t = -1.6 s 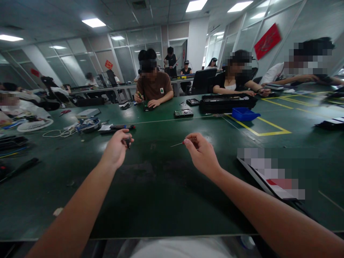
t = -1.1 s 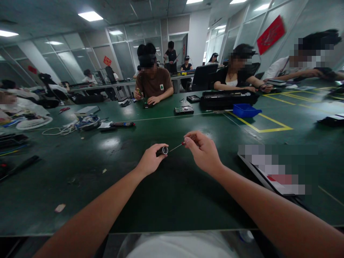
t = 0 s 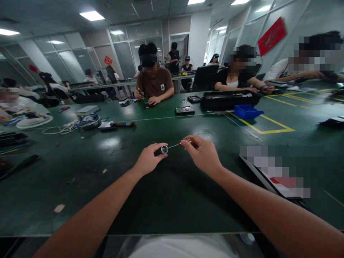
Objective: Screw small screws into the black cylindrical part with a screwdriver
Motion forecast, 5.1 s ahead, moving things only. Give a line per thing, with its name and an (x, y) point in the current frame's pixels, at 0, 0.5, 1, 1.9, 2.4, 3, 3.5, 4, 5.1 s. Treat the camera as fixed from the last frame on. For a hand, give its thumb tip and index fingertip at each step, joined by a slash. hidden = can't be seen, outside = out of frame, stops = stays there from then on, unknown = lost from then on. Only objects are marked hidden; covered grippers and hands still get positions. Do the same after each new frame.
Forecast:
right hand: (182, 141)/(181, 143) (182, 140)/(188, 150) (181, 145)/(181, 144) (183, 141)/(177, 146) (181, 146)/(176, 140) (177, 151)/(176, 137) (181, 146)/(176, 141) (181, 145)/(180, 143) (185, 141)/(184, 143)

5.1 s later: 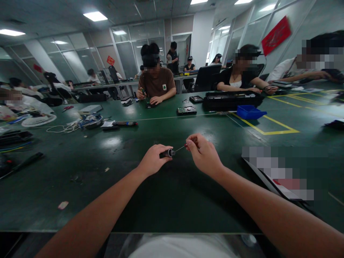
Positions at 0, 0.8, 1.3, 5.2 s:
left hand: (170, 158)/(174, 148) (173, 153)/(170, 146) (177, 160)/(177, 156) unknown

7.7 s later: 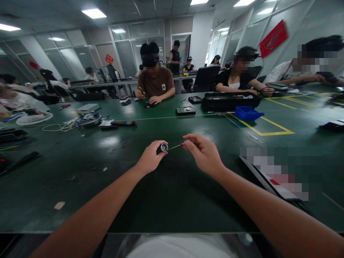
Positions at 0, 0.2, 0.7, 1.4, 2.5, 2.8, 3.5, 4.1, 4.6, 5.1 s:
right hand: (186, 142)/(183, 139) (184, 144)/(181, 140) (185, 142)/(183, 142) (182, 144)/(186, 148) (190, 135)/(186, 140) (190, 135)/(188, 138) (186, 143)/(183, 144) (186, 141)/(183, 141) (192, 134)/(190, 139) (187, 137)/(185, 140)

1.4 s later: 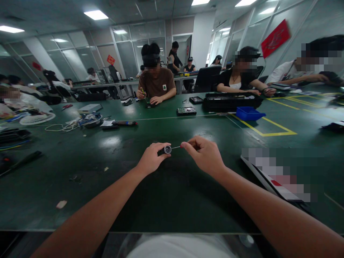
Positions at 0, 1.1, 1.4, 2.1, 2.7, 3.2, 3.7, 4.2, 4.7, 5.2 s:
right hand: (183, 144)/(187, 149) (191, 136)/(187, 140) (191, 135)/(188, 139) (186, 143)/(184, 144) (186, 142)/(184, 142) (193, 134)/(190, 139) (188, 137)/(186, 140) (186, 143)/(183, 144) (187, 141)/(184, 143) (192, 136)/(190, 142)

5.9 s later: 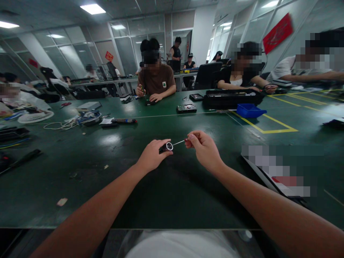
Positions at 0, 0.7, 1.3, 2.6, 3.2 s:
left hand: (171, 152)/(171, 141) (171, 152)/(172, 143) (171, 152)/(171, 142) (170, 151)/(170, 144) (176, 155)/(172, 150)

